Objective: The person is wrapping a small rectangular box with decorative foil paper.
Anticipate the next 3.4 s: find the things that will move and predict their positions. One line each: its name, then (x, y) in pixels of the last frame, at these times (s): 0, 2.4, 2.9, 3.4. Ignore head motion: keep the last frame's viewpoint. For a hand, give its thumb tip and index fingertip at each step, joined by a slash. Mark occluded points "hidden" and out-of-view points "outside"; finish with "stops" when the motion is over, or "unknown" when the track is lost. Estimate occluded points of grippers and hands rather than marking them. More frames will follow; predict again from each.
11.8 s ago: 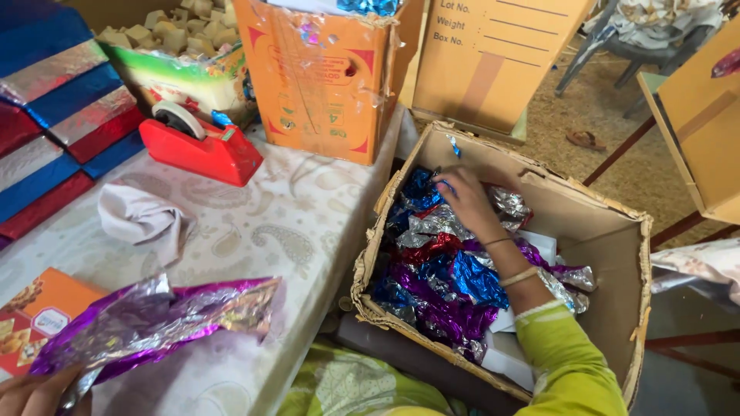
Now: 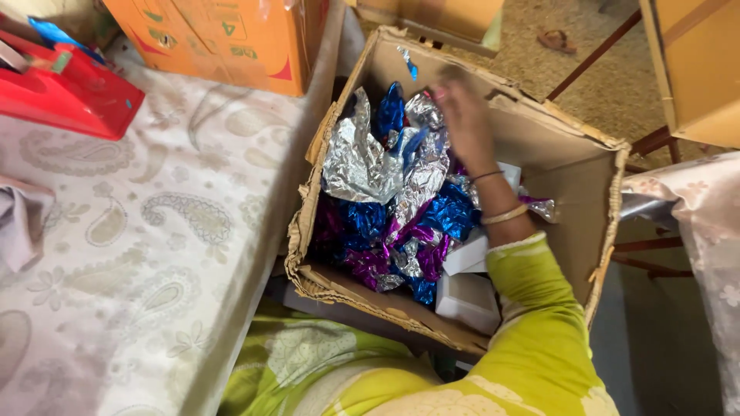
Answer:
pile of crumpled coloured foil scraps: (399, 196) (427, 185) (427, 183) (430, 190)
right hand: (440, 92)/(440, 86) (343, 213)/(348, 198) (337, 234)/(337, 225) (330, 229)/(332, 221)

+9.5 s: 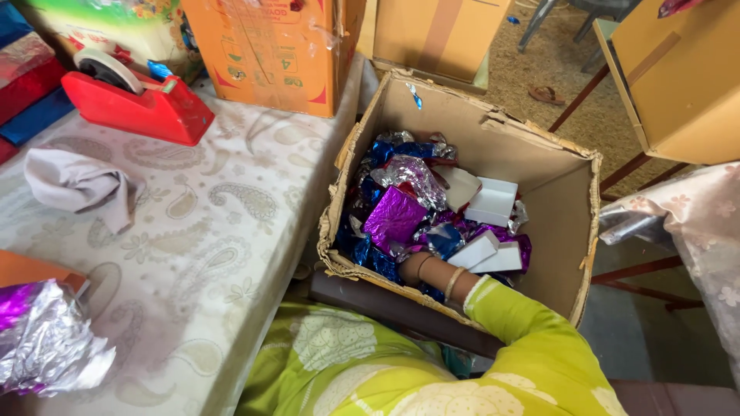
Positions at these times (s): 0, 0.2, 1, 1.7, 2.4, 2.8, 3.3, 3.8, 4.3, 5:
purple and silver foil sheet: hidden (30, 332) (3, 361) outside outside outside outside outside outside outside
pile of crumpled coloured foil scraps: (416, 214) (414, 209) (327, 235) hidden hidden hidden hidden hidden hidden hidden
right hand: (412, 286)/(413, 280) (402, 276)/(402, 271) outside outside outside outside outside outside outside outside

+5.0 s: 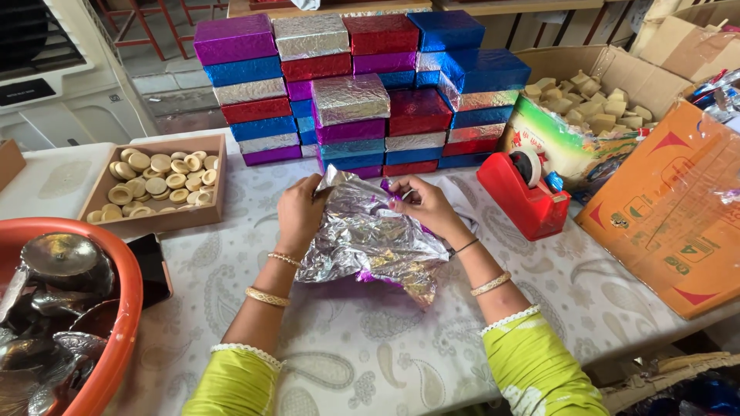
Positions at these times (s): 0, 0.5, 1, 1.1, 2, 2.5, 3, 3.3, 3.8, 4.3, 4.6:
purple and silver foil sheet: (368, 235) (367, 231) (367, 229) (366, 227) (358, 227) (356, 221) (360, 224) (361, 226) (352, 229) stops
left hand: (331, 189)/(322, 185) (322, 181)/(311, 189) (298, 179)/(291, 192) (296, 181)/(289, 190) (287, 200)/(282, 200) (284, 203)/(280, 201) (281, 205)/(277, 201) (283, 206)/(279, 203) (289, 215)/(277, 210) (219, 262)/(185, 244) (208, 260)/(173, 245)
right hand: (394, 204)/(394, 193) (405, 191)/(406, 186) (419, 190)/(415, 189) (418, 191)/(412, 189) (424, 200)/(414, 200) (416, 216)/(408, 199) (414, 217)/(407, 198) (412, 198)/(410, 187) (350, 255)/(341, 231) stops

